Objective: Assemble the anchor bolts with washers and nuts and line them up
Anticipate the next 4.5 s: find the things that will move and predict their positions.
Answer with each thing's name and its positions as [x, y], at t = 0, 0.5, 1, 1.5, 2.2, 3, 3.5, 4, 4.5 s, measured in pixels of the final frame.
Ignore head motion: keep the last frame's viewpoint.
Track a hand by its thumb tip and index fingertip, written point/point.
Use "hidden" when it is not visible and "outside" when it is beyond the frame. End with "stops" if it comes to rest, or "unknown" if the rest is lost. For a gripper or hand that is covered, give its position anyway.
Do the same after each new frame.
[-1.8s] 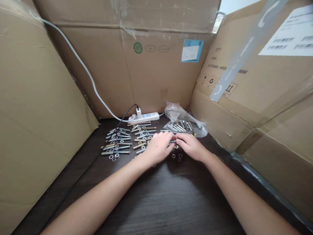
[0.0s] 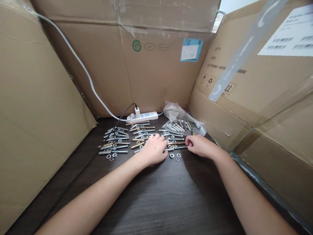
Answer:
silver anchor bolt with nut: [176, 127] [176, 127] [176, 127] [176, 127] [176, 127] [179, 128] [155, 142] [147, 152] [148, 157]
left hand: [168, 151]/[165, 151] [172, 154]/[171, 156] [171, 152]/[170, 154] [172, 151]/[172, 152] [140, 152]/[141, 156] [141, 157]/[143, 161] [143, 153]/[145, 147] [145, 157]/[149, 153] [148, 162]/[153, 156]
right hand: [191, 147]/[187, 147] [183, 160]/[183, 158] [179, 154]/[178, 154] [181, 141]/[180, 143] [183, 133]/[179, 130] [181, 129]/[182, 130] [164, 145]/[162, 143] [157, 157]/[154, 155] [152, 161]/[149, 158]

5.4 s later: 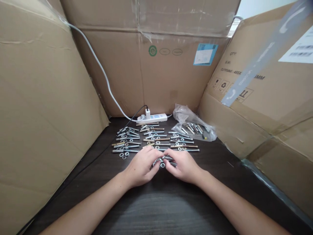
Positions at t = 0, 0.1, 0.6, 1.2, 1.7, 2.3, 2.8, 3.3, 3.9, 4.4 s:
left hand: [159, 161]/[163, 160] [160, 162]/[164, 160] [161, 160]/[162, 160] [162, 164]/[164, 161] [159, 161]/[162, 162] [160, 162]/[163, 163] [158, 163]/[165, 164] [160, 162]/[163, 163] [159, 163]/[166, 165] [162, 163]/[162, 166]

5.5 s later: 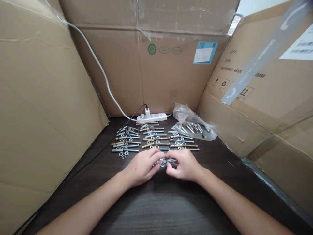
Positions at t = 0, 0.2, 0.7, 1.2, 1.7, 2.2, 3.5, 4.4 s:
left hand: [160, 164]/[165, 160] [160, 164]/[165, 163] stops

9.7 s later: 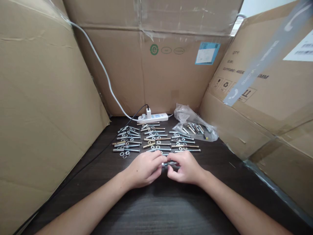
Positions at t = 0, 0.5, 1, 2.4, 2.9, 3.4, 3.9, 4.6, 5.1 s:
left hand: [160, 168]/[166, 165] [160, 168]/[163, 167] [159, 167]/[164, 169] [160, 162]/[162, 165] [161, 166]/[159, 168] [162, 155]/[161, 164] [162, 157]/[161, 167] [162, 157]/[162, 167] [162, 160]/[161, 168]
right hand: [170, 168]/[168, 167] [169, 169]/[166, 166] [169, 169]/[165, 165] [170, 167]/[167, 164] [169, 167]/[167, 165] [168, 163]/[163, 158] [166, 164]/[160, 158] stops

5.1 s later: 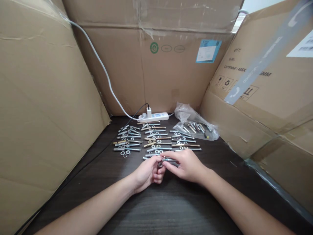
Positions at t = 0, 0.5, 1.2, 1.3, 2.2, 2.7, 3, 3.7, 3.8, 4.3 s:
silver anchor bolt with nut: [169, 159] [169, 160] [169, 161] [169, 161] [170, 159] [191, 147] [195, 155] [192, 154] stops
silver anchor sleeve: hidden hidden hidden hidden hidden [178, 148] [183, 157] stops
right hand: [166, 164]/[161, 158] [167, 165]/[166, 162] [164, 166]/[164, 160] [164, 167]/[165, 160] [168, 162]/[166, 160] [199, 146]/[198, 150] [197, 155]/[195, 156] [195, 154]/[192, 154] [195, 154]/[192, 154] [197, 152]/[194, 152]

